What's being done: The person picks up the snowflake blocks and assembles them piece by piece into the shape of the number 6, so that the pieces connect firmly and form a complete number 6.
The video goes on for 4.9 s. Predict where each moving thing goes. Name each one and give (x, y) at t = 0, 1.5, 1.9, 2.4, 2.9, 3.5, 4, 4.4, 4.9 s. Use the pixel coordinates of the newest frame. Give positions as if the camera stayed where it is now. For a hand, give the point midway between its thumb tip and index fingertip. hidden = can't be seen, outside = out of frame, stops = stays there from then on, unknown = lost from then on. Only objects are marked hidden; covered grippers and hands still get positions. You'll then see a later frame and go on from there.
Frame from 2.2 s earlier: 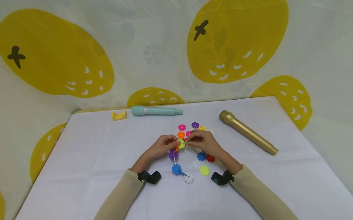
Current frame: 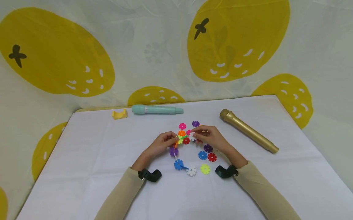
multicolored snowflake block chain: (175, 155) (175, 156) (174, 157) (172, 161) stops
green snowflake block: (184, 137) (185, 139) (184, 140) (179, 144) stops
white snowflake block: (192, 136) (190, 136) (189, 137) (184, 140) stops
blue snowflake block: (202, 155) (202, 155) (202, 155) (202, 155) (202, 155) (201, 153) (200, 147) (197, 140) (190, 140)
right hand: (196, 134) (195, 133) (194, 134) (191, 139) (194, 145) (204, 154) (203, 147) (200, 143) (195, 143)

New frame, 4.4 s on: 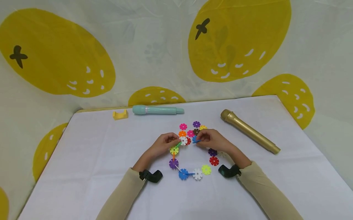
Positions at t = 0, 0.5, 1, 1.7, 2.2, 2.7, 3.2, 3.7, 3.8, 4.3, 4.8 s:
multicolored snowflake block chain: (174, 164) (173, 165) (174, 165) (173, 167) (178, 171) (177, 169) (177, 169) (177, 169) (177, 170) (177, 169) (180, 168)
blue snowflake block: (197, 141) (191, 141) (190, 142) (189, 144) (189, 145) (186, 143) stops
neon yellow snowflake block: (206, 169) (206, 169) (206, 169) (206, 169) (206, 169) (206, 169) (206, 169) (206, 168) (205, 168) (199, 156) (197, 144)
right hand: (201, 143) (196, 143) (195, 144) (193, 145) (194, 146) (201, 151) (205, 165) (206, 169) (206, 170) (201, 155) (199, 142)

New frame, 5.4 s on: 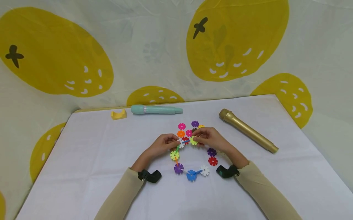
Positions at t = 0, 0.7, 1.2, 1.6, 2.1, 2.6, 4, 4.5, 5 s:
purple snowflake block: (212, 152) (212, 152) (212, 152) (212, 152) (212, 152) (212, 152) (210, 150) (205, 145) (198, 141)
right hand: (196, 138) (194, 140) (194, 140) (194, 139) (194, 139) (196, 139) (213, 151) (209, 146) (202, 142)

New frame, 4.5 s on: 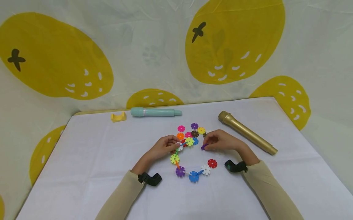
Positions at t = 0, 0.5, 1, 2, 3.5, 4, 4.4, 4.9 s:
multicolored snowflake block chain: (180, 171) (180, 171) (180, 172) (185, 174) (179, 165) stops
green snowflake block: (177, 152) (177, 152) (177, 153) (178, 163) (172, 156) stops
white snowflake block: (180, 147) (180, 146) (180, 147) (176, 156) (169, 149) stops
blue snowflake block: (184, 144) (183, 144) (184, 144) (180, 149) (172, 143) stops
neon yellow snowflake block: (190, 142) (190, 141) (189, 141) (184, 145) (175, 138) stops
purple snowflake block: (204, 147) (197, 142) (196, 141) (190, 144) (181, 135) stops
left hand: (183, 145) (183, 145) (183, 145) (184, 146) (177, 138) stops
right hand: (209, 148) (202, 144) (199, 144) (195, 146) (211, 150) (215, 160) (214, 162) (215, 163)

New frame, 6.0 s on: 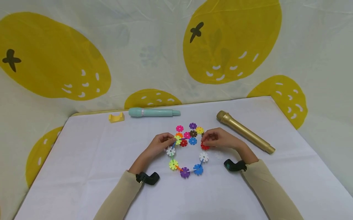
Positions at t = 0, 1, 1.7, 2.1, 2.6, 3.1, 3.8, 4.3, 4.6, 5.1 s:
multicolored snowflake block chain: (179, 169) (185, 172) (185, 175) (185, 174) (185, 175) (185, 175) (186, 172) (186, 170) (187, 171) (189, 174)
green snowflake block: (172, 158) (177, 162) (176, 166) (176, 165) (176, 166) (176, 166) (177, 164) (177, 163) (176, 163) (178, 168)
white snowflake block: (171, 151) (175, 156) (174, 159) (173, 159) (173, 159) (173, 159) (173, 158) (173, 157) (173, 157) (174, 163)
blue snowflake block: (174, 145) (178, 150) (176, 153) (175, 152) (175, 152) (175, 153) (174, 151) (174, 150) (174, 151) (173, 156)
neon yellow snowflake block: (178, 140) (182, 144) (180, 148) (178, 147) (178, 147) (179, 148) (177, 145) (176, 145) (176, 145) (174, 149)
purple snowflake block: (184, 139) (187, 143) (185, 145) (183, 145) (183, 145) (184, 145) (181, 142) (180, 141) (180, 141) (178, 144)
red snowflake block: (205, 145) (194, 143) (192, 145) (189, 143) (189, 144) (190, 144) (187, 140) (186, 139) (186, 139) (183, 142)
right hand: (207, 144) (197, 141) (194, 141) (199, 139) (197, 142) (197, 143) (199, 141) (198, 143) stops

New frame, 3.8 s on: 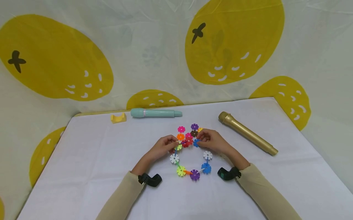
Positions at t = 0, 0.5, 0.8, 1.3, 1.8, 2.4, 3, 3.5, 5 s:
multicolored snowflake block chain: (188, 173) (188, 171) (188, 172) (190, 175) (192, 178) stops
green snowflake block: (178, 165) (178, 164) (178, 164) (180, 169) (181, 174) stops
white snowflake block: (174, 158) (174, 158) (174, 158) (175, 163) (175, 170) stops
blue snowflake block: (176, 152) (175, 151) (176, 151) (175, 157) (175, 163) stops
neon yellow snowflake block: (178, 146) (178, 145) (178, 146) (176, 150) (174, 155) stops
red snowflake block: (189, 141) (187, 139) (188, 139) (185, 143) (183, 146) stops
blue snowflake block: (196, 143) (195, 143) (194, 142) (192, 142) (189, 145) stops
white snowflake block: (219, 156) (219, 156) (219, 156) (219, 156) (219, 156) (219, 156) (219, 156) (219, 156) (218, 148)
right hand: (201, 142) (200, 143) (199, 143) (197, 144) (195, 147) (194, 148) (206, 148) (218, 157) (221, 149)

